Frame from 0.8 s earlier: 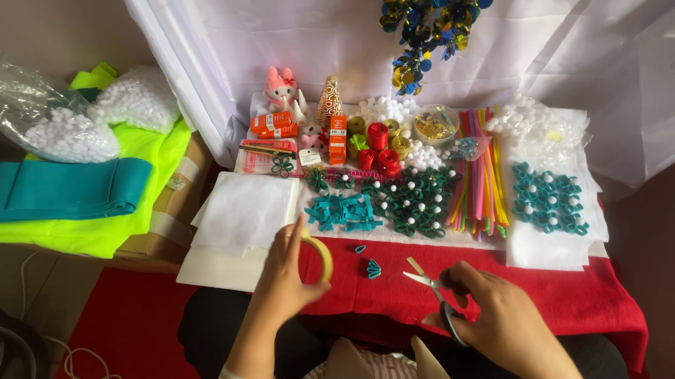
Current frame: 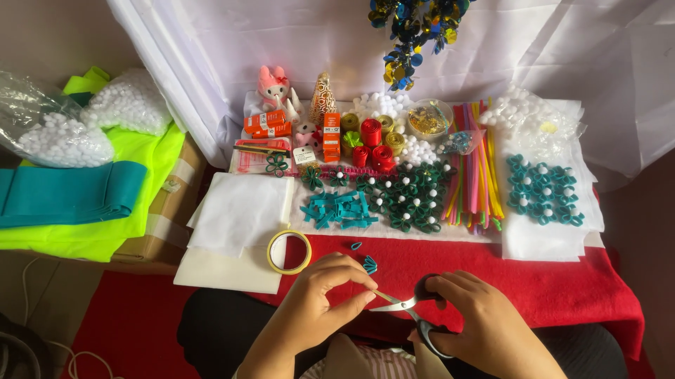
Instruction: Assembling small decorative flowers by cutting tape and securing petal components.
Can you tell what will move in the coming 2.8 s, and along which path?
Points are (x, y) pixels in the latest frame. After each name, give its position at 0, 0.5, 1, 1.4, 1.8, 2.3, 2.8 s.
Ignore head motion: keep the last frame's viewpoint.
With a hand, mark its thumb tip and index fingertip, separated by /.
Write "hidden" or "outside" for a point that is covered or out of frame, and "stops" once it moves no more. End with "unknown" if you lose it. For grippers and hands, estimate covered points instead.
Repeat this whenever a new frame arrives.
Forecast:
black-handled scissors: (412, 307) (416, 308) (406, 321) (407, 323) (407, 322) (407, 321) (405, 302)
small strip of tape: (382, 295) (375, 274) (381, 283) (386, 285) (386, 286) (386, 285) (379, 274)
left hand: (376, 296)/(377, 291) (365, 282)/(372, 278) (361, 296)/(382, 286) (367, 302)/(385, 290) (368, 302)/(386, 291) (368, 301)/(385, 290) (368, 286)/(381, 278)
right hand: (419, 330)/(417, 298) (409, 342)/(415, 307) (402, 356)/(399, 343) (401, 357)/(400, 345) (401, 355)/(405, 347) (398, 354)/(405, 348) (390, 325)/(412, 323)

